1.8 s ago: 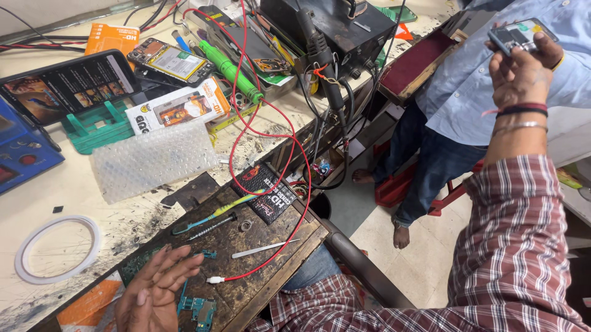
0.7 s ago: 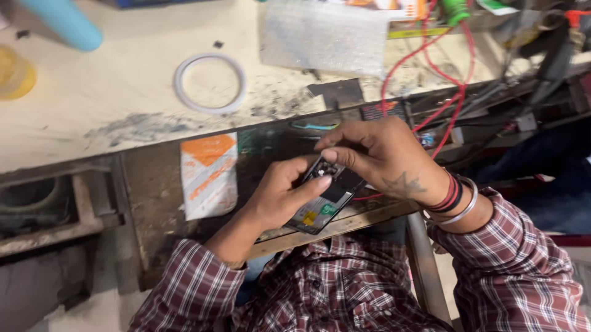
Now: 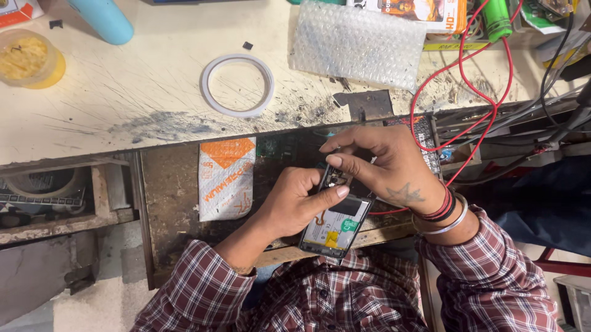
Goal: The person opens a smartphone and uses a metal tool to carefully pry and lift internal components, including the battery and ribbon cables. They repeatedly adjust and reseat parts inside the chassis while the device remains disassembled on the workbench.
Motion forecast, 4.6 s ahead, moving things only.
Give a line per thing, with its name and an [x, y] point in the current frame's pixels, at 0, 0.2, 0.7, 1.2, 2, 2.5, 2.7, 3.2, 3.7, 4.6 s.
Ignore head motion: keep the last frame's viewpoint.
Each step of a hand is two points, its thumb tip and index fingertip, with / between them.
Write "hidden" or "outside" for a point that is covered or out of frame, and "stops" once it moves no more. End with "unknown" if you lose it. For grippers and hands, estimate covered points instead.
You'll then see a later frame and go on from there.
smartphone with back cover removed: [338, 210] [335, 213] [328, 202] [337, 197] [336, 194] [324, 172] [335, 168] [345, 180] [350, 182] [389, 184]
left hand: [344, 191]/[329, 203] [343, 188]/[330, 202] [330, 178]/[333, 185] [333, 176]/[336, 184] [329, 174]/[333, 177] [316, 162]/[323, 158] [319, 175]/[321, 145] [318, 157]/[332, 156] [322, 166]/[328, 177] [311, 166]/[313, 139]
right hand: [333, 159]/[331, 148] [331, 159]/[326, 146] [342, 168]/[337, 139] [351, 181]/[343, 158] [343, 191]/[349, 147] [312, 211]/[353, 141] [327, 215]/[349, 139] [389, 179]/[323, 179] [389, 177]/[327, 173] [424, 178]/[364, 172]

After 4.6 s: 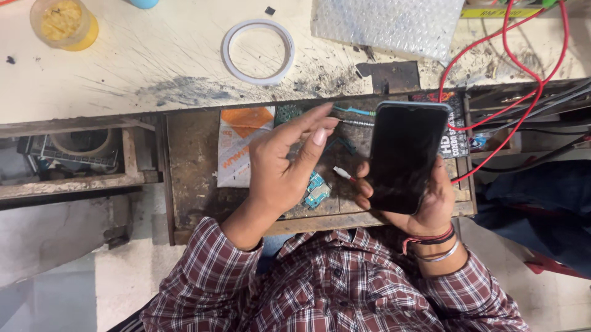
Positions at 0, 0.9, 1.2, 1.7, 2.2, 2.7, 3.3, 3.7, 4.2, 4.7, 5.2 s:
smartphone with back cover removed: [406, 158] [423, 162] [422, 163] [414, 166] [402, 154] [431, 162] [325, 178] stops
blue L-shaped circuit board: [317, 188] [318, 187] [281, 163] [206, 77] [201, 91] stops
orange and white packet: [244, 147] [244, 147] [244, 147] [244, 147] [245, 146] [312, 186] [321, 181] stops
metal precision screwdriver: [356, 123] [356, 123] [356, 123] [356, 123] [356, 123] [356, 123] [356, 123] [356, 123] [356, 123] [364, 121] [404, 144]
left hand: [324, 131]/[327, 105] [325, 200]/[313, 154] [294, 186]/[265, 135] [227, 104]/[203, 66] [257, 180]/[247, 153] [286, 223]/[293, 202] [276, 222]/[264, 207] [260, 200]/[247, 184] [295, 209]/[281, 153] [297, 214]/[286, 157] [298, 218]/[284, 162]
right hand: [444, 154]/[381, 144] [469, 165]/[403, 152] [470, 167]/[403, 152] [459, 170]/[387, 157] [430, 166]/[375, 145] [446, 190]/[390, 159] [318, 207]/[306, 163] [317, 210]/[307, 158] [392, 161]/[396, 137] [375, 136]/[378, 128] [421, 156]/[400, 140]

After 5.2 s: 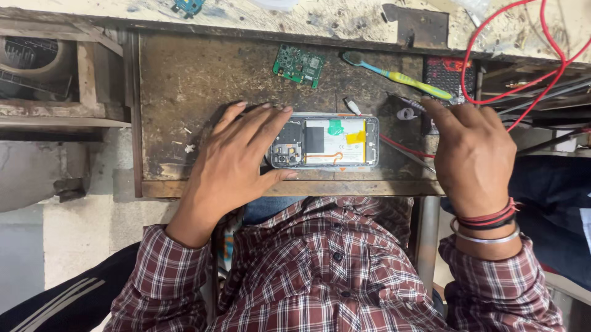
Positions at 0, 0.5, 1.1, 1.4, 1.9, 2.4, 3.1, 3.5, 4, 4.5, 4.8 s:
metal precision screwdriver: [420, 107] [415, 131] [396, 120] [391, 116] [393, 117] [394, 117] [392, 119] [394, 120] [417, 122] [412, 123] [412, 123]
left hand: [294, 177]/[287, 108] [292, 177]/[285, 108] [293, 174]/[284, 105] [291, 173]/[283, 104] [292, 172]/[283, 104] [293, 174]/[284, 104] [292, 172]/[285, 105] [305, 164]/[291, 109] [343, 128]/[354, 114] [362, 119]/[363, 115] [359, 118]/[359, 115]
right hand: [444, 119]/[424, 98] [425, 142]/[421, 128] [429, 136]/[397, 116] [412, 129]/[400, 119] [398, 130]/[402, 120] [420, 132]/[395, 109] [417, 128]/[396, 117] [422, 130]/[403, 118] [430, 124]/[415, 115] [424, 130]/[416, 115] [425, 127]/[417, 115]

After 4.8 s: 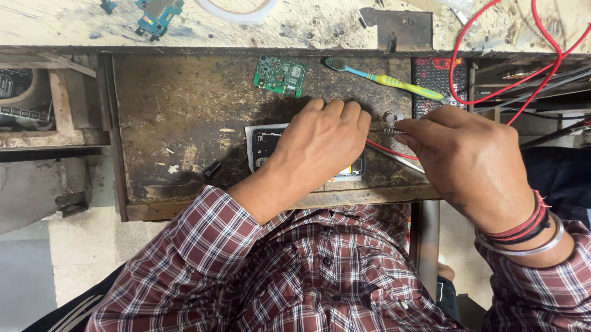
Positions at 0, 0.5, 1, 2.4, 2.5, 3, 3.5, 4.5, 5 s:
metal precision screwdriver: [399, 132] [397, 132] [398, 131] [382, 130] [382, 129] [384, 128] [382, 128] [386, 129] [387, 129]
right hand: [410, 138]/[401, 126] [408, 137]/[403, 126] [408, 138]/[401, 128] [405, 145]/[398, 136] [404, 142]/[407, 138] [405, 143]/[408, 135] [405, 141]/[393, 130] [409, 144]/[390, 126] [409, 141]/[388, 121]

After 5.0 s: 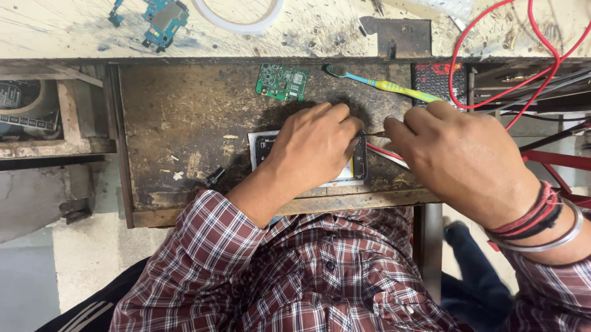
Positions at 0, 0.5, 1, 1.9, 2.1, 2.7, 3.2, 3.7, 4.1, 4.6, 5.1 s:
metal precision screwdriver: [389, 135] [410, 132] [409, 143] [414, 145] [414, 146] [415, 144] stops
left hand: [350, 143]/[354, 129] [358, 143]/[356, 133] [365, 138]/[363, 134] [372, 138]/[363, 131] [372, 139]/[364, 133] [372, 146]/[370, 139] [372, 138]/[367, 130] [377, 136]/[370, 128] [374, 135]/[367, 130] [381, 141]/[378, 137] [372, 145]/[373, 139]
right hand: [411, 147]/[390, 127] [430, 141]/[409, 128] [406, 146]/[410, 133] [410, 150]/[414, 136] [411, 151]/[415, 137] [414, 153]/[416, 138] [415, 153]/[418, 136] [417, 152]/[420, 136] stops

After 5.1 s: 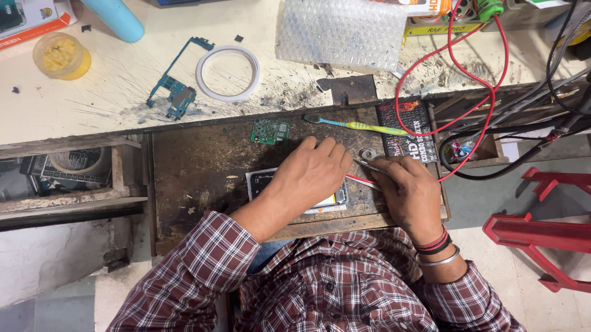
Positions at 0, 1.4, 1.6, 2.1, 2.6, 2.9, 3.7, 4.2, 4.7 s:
left hand: [332, 171]/[331, 166] [339, 169]/[334, 163] [340, 169]/[333, 164] [338, 168]/[331, 165] [338, 172]/[332, 167] [339, 168]/[333, 162] [309, 145]/[298, 143] [214, 71]/[203, 69] [229, 116]/[227, 109]

